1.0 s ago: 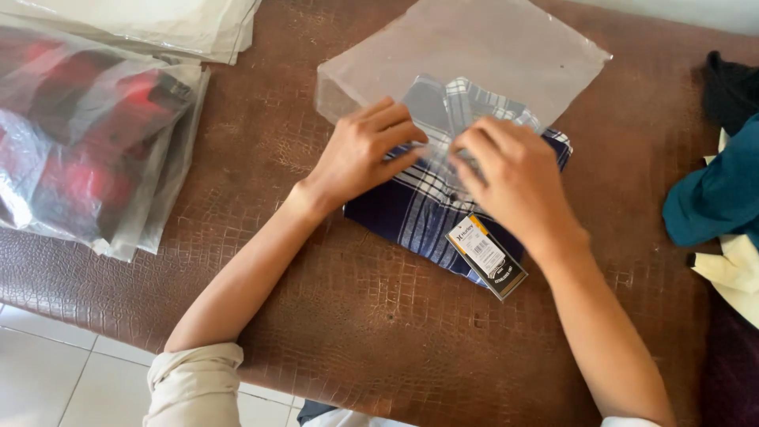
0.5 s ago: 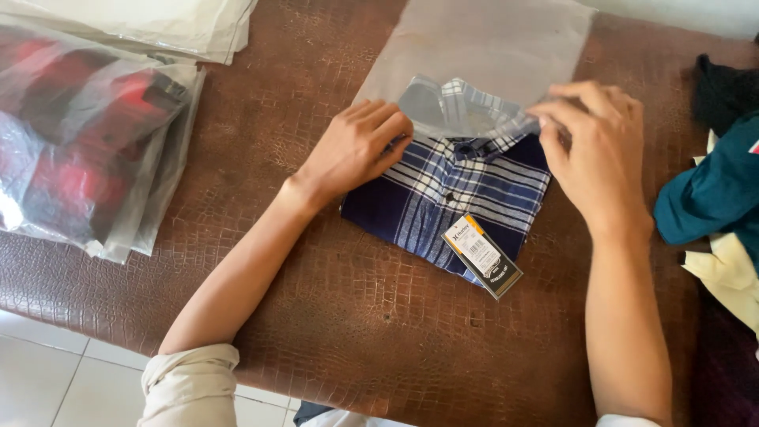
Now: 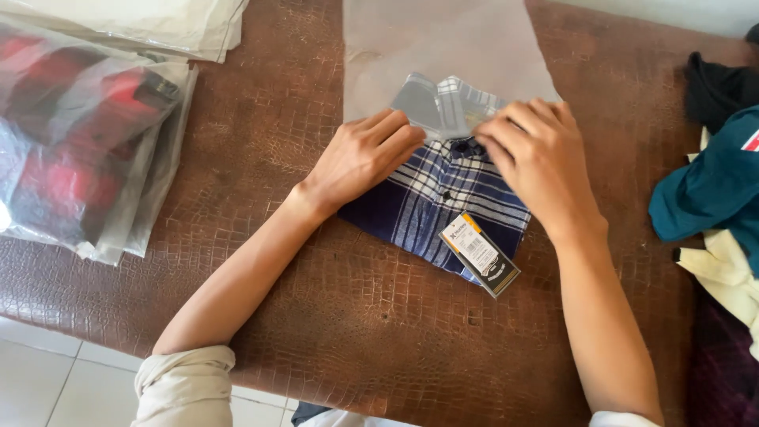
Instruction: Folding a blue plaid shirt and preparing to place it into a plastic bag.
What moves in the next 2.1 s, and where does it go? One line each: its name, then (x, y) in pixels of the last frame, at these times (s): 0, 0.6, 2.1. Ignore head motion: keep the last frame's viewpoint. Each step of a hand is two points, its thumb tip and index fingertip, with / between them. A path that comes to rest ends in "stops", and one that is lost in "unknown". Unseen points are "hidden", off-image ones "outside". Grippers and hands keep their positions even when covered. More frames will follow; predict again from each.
folded blue plaid shirt: (446, 181) (446, 181) (477, 229)
clear plastic bag: (445, 59) (450, 74) (460, 64)
left hand: (418, 146)/(413, 135) (382, 109)/(373, 107) (404, 132)/(398, 126)
right hand: (478, 152)/(481, 122) (416, 182)/(394, 186) (535, 139)/(530, 135)

